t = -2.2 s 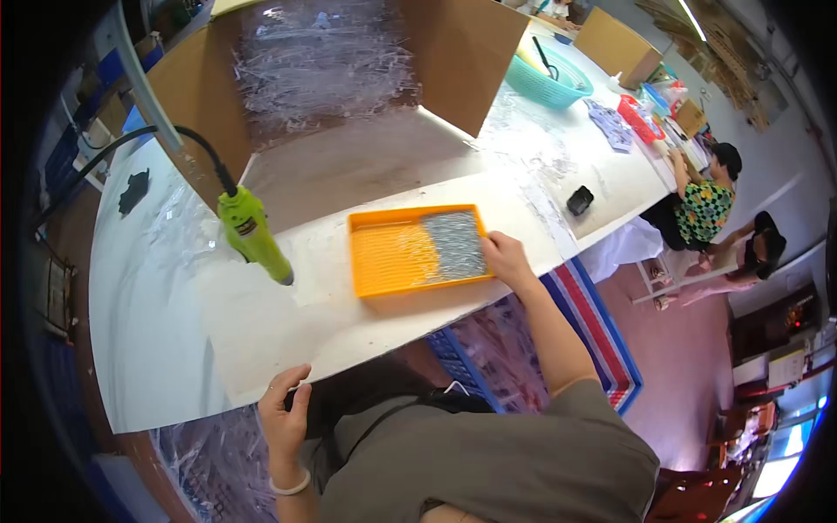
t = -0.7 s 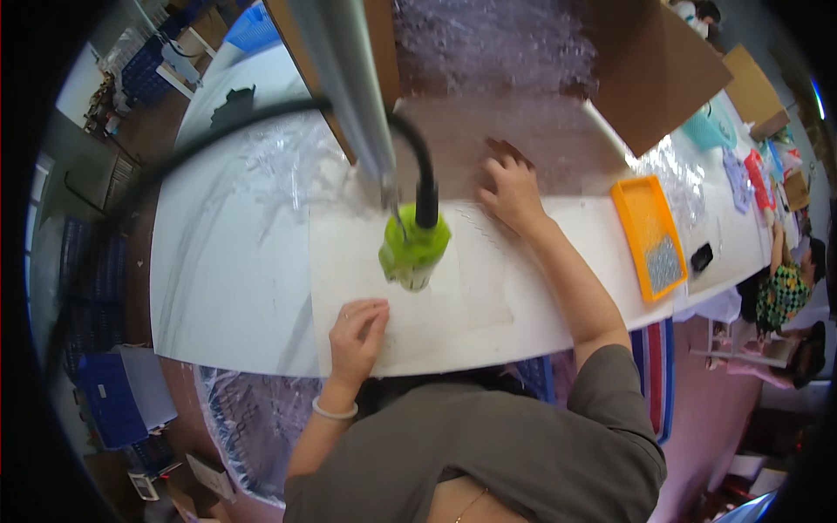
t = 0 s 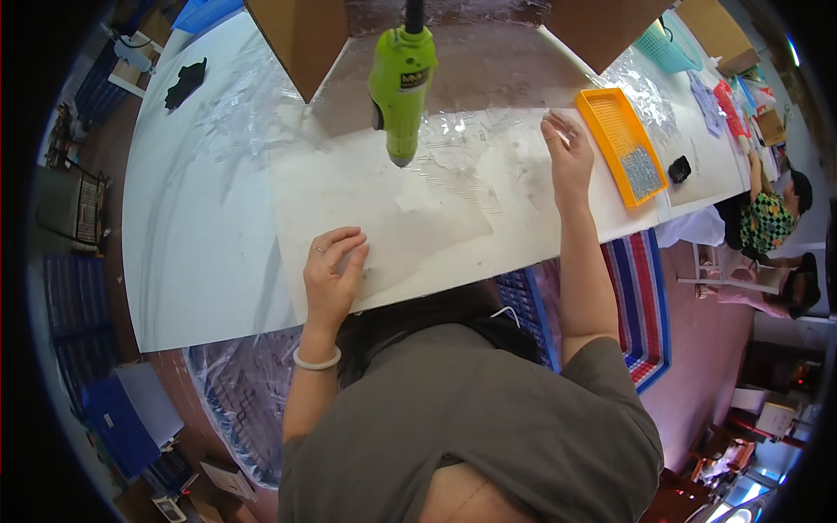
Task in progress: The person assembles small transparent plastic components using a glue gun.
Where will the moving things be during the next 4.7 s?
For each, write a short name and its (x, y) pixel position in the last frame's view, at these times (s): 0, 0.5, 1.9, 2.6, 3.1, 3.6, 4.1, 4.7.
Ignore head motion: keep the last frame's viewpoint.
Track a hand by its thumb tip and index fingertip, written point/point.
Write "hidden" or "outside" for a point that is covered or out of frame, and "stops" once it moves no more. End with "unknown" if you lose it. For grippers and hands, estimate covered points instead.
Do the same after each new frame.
clear toothed plastic plate: hidden (442, 150) (437, 253) (388, 248) (388, 248) (388, 248) (388, 248) (394, 237)
clear ribbed plastic strip: hidden hidden hidden hidden (287, 189) (348, 261) (394, 253) (396, 246)
left hand: (363, 251)/(361, 241) (360, 256)/(359, 248) (418, 213)/(431, 196) (310, 184)/(318, 168) (321, 220)/(330, 212) (312, 276)/(311, 261) (347, 272)/(345, 263) (353, 257)/(352, 251)
right hand: (543, 124)/(550, 116) (460, 177)/(468, 152) (470, 284)/(468, 270) (469, 234)/(468, 213) (455, 254)/(450, 239) (418, 255)/(419, 222) (458, 246)/(456, 231) (457, 233)/(456, 225)

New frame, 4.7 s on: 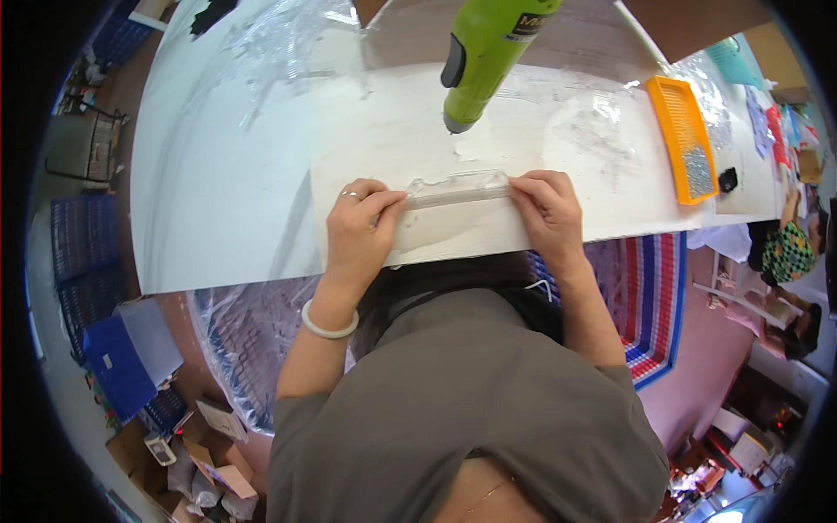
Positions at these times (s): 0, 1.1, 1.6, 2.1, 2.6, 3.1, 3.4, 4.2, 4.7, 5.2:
clear toothed plastic plate: hidden hidden (512, 214) (475, 250) (463, 176) (461, 182) stops
left hand: (396, 202)/(396, 195) (402, 204)/(397, 183) (424, 256)/(408, 195) (440, 260)/(448, 246) (412, 178)/(419, 164) (412, 185)/(418, 175) (412, 186)/(418, 176) (407, 187)/(417, 174) (409, 187)/(415, 175) (417, 199)/(419, 178)
right hand: (515, 193)/(516, 184) (639, 157)/(639, 153) (527, 206)/(523, 193) (522, 213)/(508, 203) (509, 164)/(506, 170) (498, 164)/(509, 170) stops

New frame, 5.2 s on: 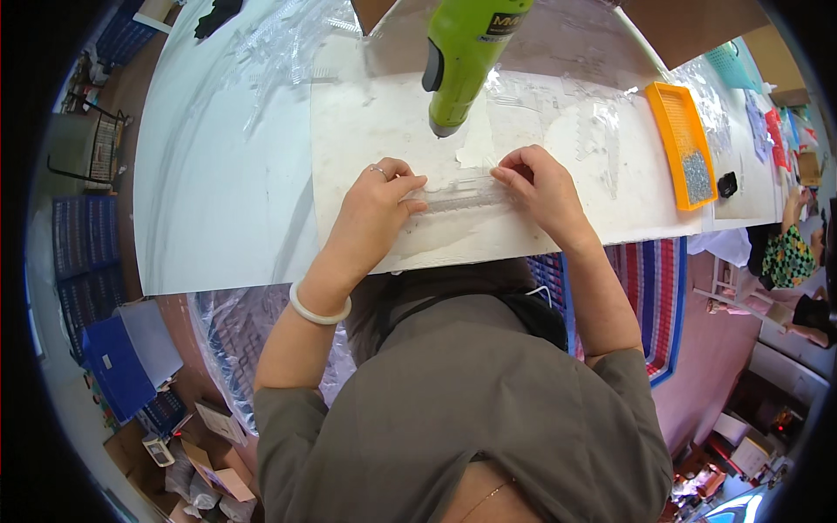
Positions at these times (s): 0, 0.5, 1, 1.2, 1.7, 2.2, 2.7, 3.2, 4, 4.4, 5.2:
clear toothed plastic plate: (460, 197) (464, 220) (476, 232) (472, 236) (457, 238) (445, 244) (291, 210) (235, 206) stops
clear ribbed plastic strip: (460, 203) (464, 215) (475, 227) (471, 233) (457, 236) (445, 243) (292, 210) (235, 206) stops
clear toothed plastic plate: (459, 188) (463, 210) (475, 223) (471, 229) (457, 232) (445, 239) (292, 210) (235, 206) stops
clear toothed plastic plate: hidden hidden hidden hidden hidden hidden hidden hidden hidden (566, 105) (628, 127)
left hand: (418, 206)/(421, 184) (430, 235)/(432, 207) (454, 234)/(454, 217) (461, 240)/(461, 222) (427, 240)/(426, 219) (406, 237)/(411, 230) (279, 210)/(278, 201) (215, 208)/(206, 199) outside (410, 321)/(430, 282) (450, 261)/(470, 240)
right hand: (498, 175)/(508, 173) (507, 218)/(503, 196) (506, 232)/(497, 212) (492, 238)/(485, 217) (488, 236)/(488, 222) (485, 242)/(485, 231) (510, 204)/(513, 176) (549, 182)/(550, 169) (600, 128)/(616, 117) (586, 100)/(586, 100) (665, 134)/(657, 135)

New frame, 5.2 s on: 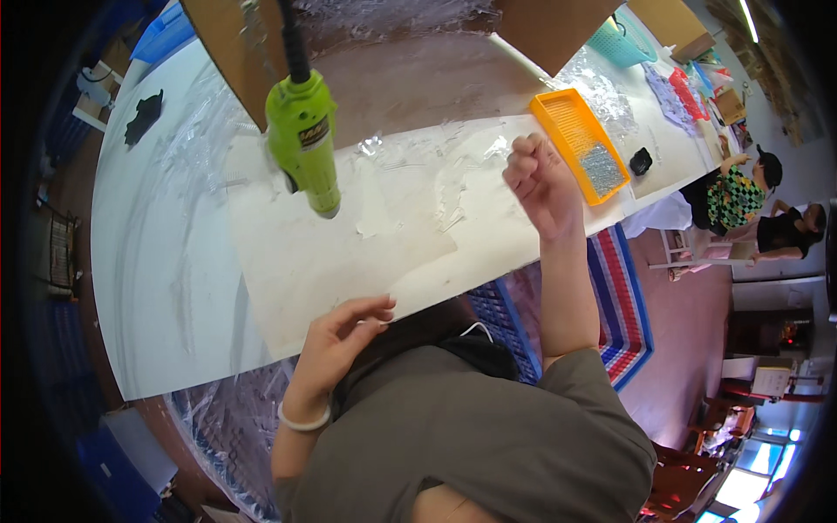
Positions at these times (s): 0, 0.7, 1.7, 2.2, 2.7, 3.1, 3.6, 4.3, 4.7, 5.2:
clear toothed plastic plate: (504, 150) (357, 278) (355, 272) (355, 272) (355, 275) (360, 273) (366, 272) (361, 281) stops
clear ribbed plastic strip: hidden hidden (277, 287) (358, 280) (358, 283) (362, 280) (368, 278) (361, 285) stops
clear toothed plastic plate: hidden hidden hidden hidden hidden hidden hidden (464, 283) (392, 258) (363, 269)
left hand: (373, 323)/(387, 299) (330, 290)/(317, 275) (341, 295)/(338, 280) (315, 294)/(311, 287) (318, 296)/(316, 285) (321, 294)/(322, 282) (317, 302)/(315, 287) (415, 337)/(399, 286) (358, 300)/(358, 270) (316, 283)/(318, 265)
right hand: (542, 142)/(534, 147) (398, 254)/(391, 246) (353, 298)/(349, 280) (419, 262)/(411, 251) (420, 263)/(409, 255) (421, 262)/(413, 254) (424, 255)/(418, 242) (471, 242)/(472, 242) (434, 257)/(434, 239) (410, 256)/(403, 246)

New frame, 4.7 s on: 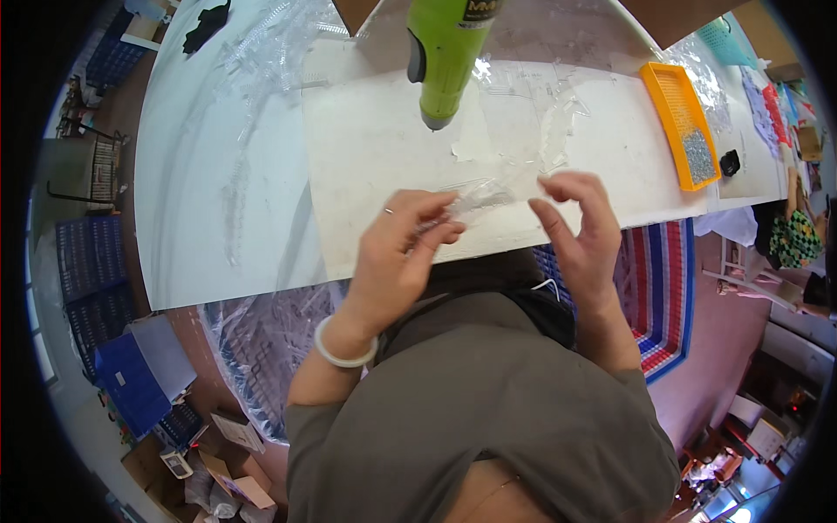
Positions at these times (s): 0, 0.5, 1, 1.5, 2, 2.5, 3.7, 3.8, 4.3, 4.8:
clear toothed plastic plate: (490, 190) (454, 196) stops
left hand: (443, 228)/(450, 195) (396, 201)/(402, 183) (399, 201)/(405, 188) (399, 205)/(405, 193) (399, 210)/(406, 197) (400, 211)/(408, 198) (401, 211)/(405, 196) (397, 211)/(403, 198) (399, 208)/(404, 198) (405, 207)/(409, 197)
right hand: (536, 200)/(542, 180) (510, 192)/(502, 180) (496, 179)/(498, 179) (494, 178)/(497, 178) (493, 179)/(498, 179) (494, 178)/(498, 180) (494, 178)/(499, 179) (494, 178)/(499, 179) (494, 177)/(499, 175) (497, 174)/(503, 173)

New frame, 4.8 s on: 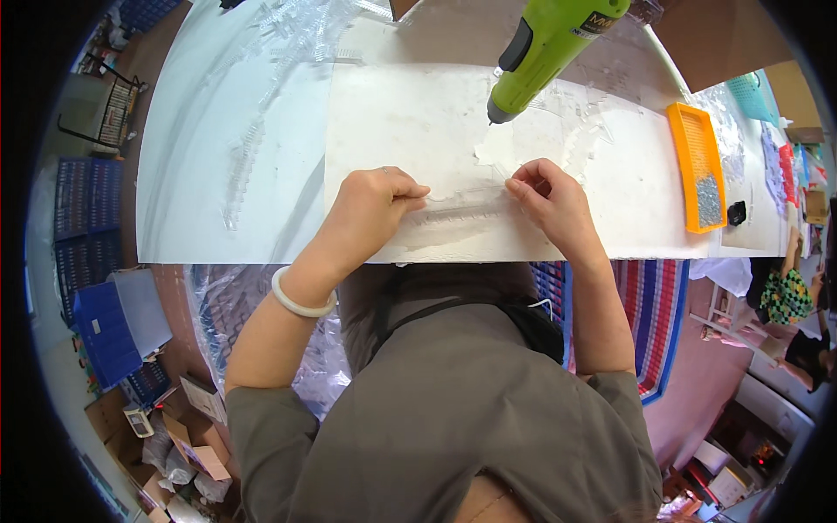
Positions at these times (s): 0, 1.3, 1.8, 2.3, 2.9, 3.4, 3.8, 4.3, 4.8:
clear toothed plastic plate: (464, 212) (464, 212) (465, 213) (459, 229) (460, 236) (447, 232) (440, 230) (445, 239) (459, 229)
clear ribbed plastic strip: (464, 214) (464, 214) (465, 215) (460, 225) (461, 232) (447, 228) (440, 226) (445, 235) (459, 229)
clear toothed plastic plate: (467, 200) (456, 199) (462, 202) (459, 220) (461, 228) (449, 224) (443, 222) (448, 230) (461, 224)
left hand: (418, 200)/(422, 191) (409, 206)/(416, 193) (419, 226)/(420, 194) (413, 236)/(416, 211) (438, 238)/(445, 221) (416, 244)/(415, 212) (410, 225)/(401, 214) (440, 257)/(437, 222) (418, 235)/(421, 227)
right hand: (513, 183)/(519, 183) (505, 187)/(513, 183) (509, 202)/(518, 195) (509, 230)/(508, 211) (478, 239)/(479, 216) (481, 237)/(485, 215) (480, 237)/(485, 217) (473, 241)/(475, 223) (504, 216)/(503, 207)

